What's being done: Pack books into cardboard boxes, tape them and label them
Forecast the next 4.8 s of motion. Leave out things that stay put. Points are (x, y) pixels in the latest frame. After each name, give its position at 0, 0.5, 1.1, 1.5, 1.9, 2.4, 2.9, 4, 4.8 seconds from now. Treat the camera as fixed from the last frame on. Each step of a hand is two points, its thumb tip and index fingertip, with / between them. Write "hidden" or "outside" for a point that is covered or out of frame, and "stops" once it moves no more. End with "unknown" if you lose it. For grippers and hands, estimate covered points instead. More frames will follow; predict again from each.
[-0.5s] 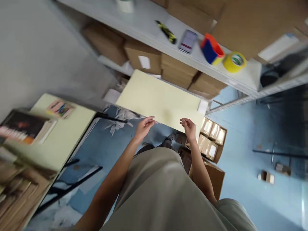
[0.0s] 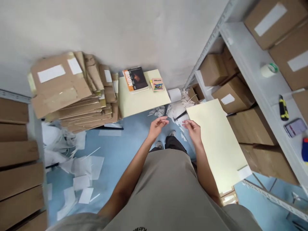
bundle of large flattened cardboard boxes: (59, 83) (59, 83) (59, 83) (59, 83) (50, 85) (35, 74) (59, 83) outside (9, 57)
bundle of small flattened cardboard boxes: hidden hidden hidden hidden hidden hidden hidden (80, 77) (122, 63)
left hand: (167, 121)/(167, 118) (142, 96)/(140, 95) (119, 88)/(118, 89) (87, 108)/(77, 92) (68, 112)/(72, 95) (53, 104)/(45, 86) (77, 108)/(81, 97) outside (18, 82)/(11, 85)
right hand: (186, 121)/(183, 122) (156, 88)/(157, 93) (133, 74)/(136, 83) (95, 78)/(103, 87) (86, 89)/(91, 92) (83, 90)/(93, 93) (82, 88)/(91, 91) (104, 80)/(110, 81) (128, 82)/(131, 87)

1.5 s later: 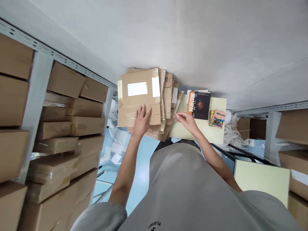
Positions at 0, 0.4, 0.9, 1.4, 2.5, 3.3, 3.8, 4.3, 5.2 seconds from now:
bundle of large flattened cardboard boxes: (140, 97) (136, 97) (132, 89) (142, 96) (108, 77) (125, 80) (132, 77) (135, 79) (102, 83)
bundle of small flattened cardboard boxes: hidden hidden hidden hidden (163, 105) (201, 92) (176, 105) (176, 102) (146, 94)
left hand: (152, 124)/(151, 108) (139, 124)/(146, 111) (134, 119)/(135, 104) (146, 122)/(151, 112) (105, 110)/(97, 106) (125, 108)/(119, 105) (127, 111)/(122, 106) (130, 110)/(122, 106) unknown
right hand: (176, 115)/(175, 117) (161, 114)/(162, 115) (158, 114)/(162, 114) (160, 115)/(163, 115) (183, 119)/(183, 113) (197, 115)/(195, 118) (187, 115)/(191, 114) (175, 126)/(174, 113) (139, 120)/(136, 109)

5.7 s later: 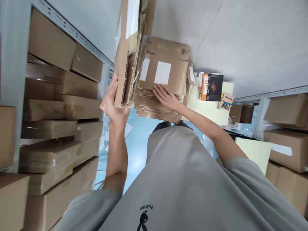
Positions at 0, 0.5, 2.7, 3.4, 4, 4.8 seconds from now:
black and orange book: (212, 87) (212, 87) (212, 87) (211, 87) (211, 87) (205, 78)
bundle of large flattened cardboard boxes: (131, 51) (100, 57) (161, 79) stops
bundle of small flattened cardboard boxes: (164, 69) (176, 26) (170, 84) (222, 93) (249, 112) (247, 100)
left hand: (128, 92)/(116, 84) (114, 102)/(102, 96) unknown
right hand: (157, 101)/(150, 87) (194, 54)/(208, 30) (185, 91)/(184, 89) (231, 108)/(229, 107) (260, 127)/(259, 125) (254, 114)/(251, 115)

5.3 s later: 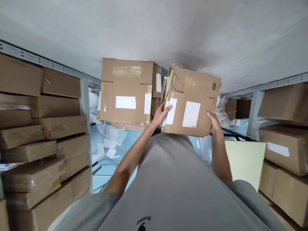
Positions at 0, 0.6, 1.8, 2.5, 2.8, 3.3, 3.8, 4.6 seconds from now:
bundle of large flattened cardboard boxes: (127, 92) (127, 92) (127, 92) (115, 88) (111, 81) (115, 92) (119, 88) (121, 88)
bundle of small flattened cardboard boxes: (193, 103) (143, 95) (199, 111) (209, 106) (213, 106) (211, 111) (204, 115) (204, 119)
right hand: (206, 112)/(206, 110) (159, 102)/(164, 94) (205, 131)/(211, 128) (214, 128)/(222, 124) (217, 127)/(225, 123) (214, 133)/(223, 129) (207, 145)/(216, 144) (207, 146)/(216, 144)

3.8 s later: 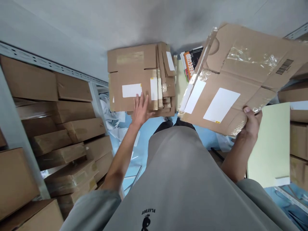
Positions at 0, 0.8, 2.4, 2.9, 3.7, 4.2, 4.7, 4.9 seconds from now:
black and orange book: (193, 62) (193, 62) (193, 62) (193, 62) (193, 62) (202, 68) (220, 58) (211, 67)
bundle of large flattened cardboard boxes: (133, 78) (134, 79) outside (79, 55) (146, 81) (152, 73) (149, 75) (149, 75)
bundle of small flattened cardboard boxes: (233, 81) (236, 84) (184, 55) (149, 71) hidden hidden hidden hidden
left hand: (155, 110)/(148, 96) (138, 108)/(138, 93) (22, 121)/outside (101, 117)/(81, 102) (174, 110)/(174, 100) (190, 95)/(189, 89) (154, 95)/(152, 88) (145, 96)/(145, 87)
right hand: (242, 110)/(250, 109) (244, 109)/(251, 108) (209, 79)/(201, 81) (160, 74)/(165, 74) (202, 87)/(203, 89) (201, 74)/(205, 74) (217, 68)/(219, 72) (210, 81)/(208, 83)

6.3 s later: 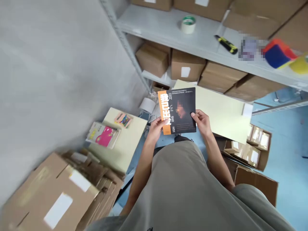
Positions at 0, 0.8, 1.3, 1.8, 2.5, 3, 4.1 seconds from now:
black and orange book: (177, 111) (216, 89) (214, 86) (212, 78) (216, 77) (217, 74) (208, 75)
left hand: (169, 119)/(168, 118) (211, 94)/(205, 100) (201, 89)/(196, 94) (209, 96)/(207, 91) (199, 82)/(194, 83) (198, 74)/(195, 77) (188, 74)/(186, 87)
right hand: (191, 113)/(190, 113) (212, 94)/(211, 93) (219, 86)/(214, 91) (210, 84)/(203, 88) (218, 84)/(213, 85) (226, 78)/(220, 79) (223, 78)/(212, 89)

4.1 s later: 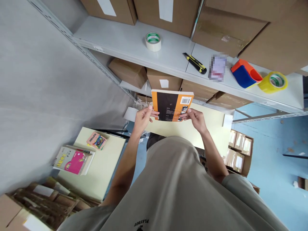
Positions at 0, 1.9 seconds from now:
black and orange book: (172, 106) (161, 114)
left hand: (152, 104)/(156, 112) (155, 118)/(155, 114)
right hand: (189, 108)/(183, 114) (168, 113)/(169, 115)

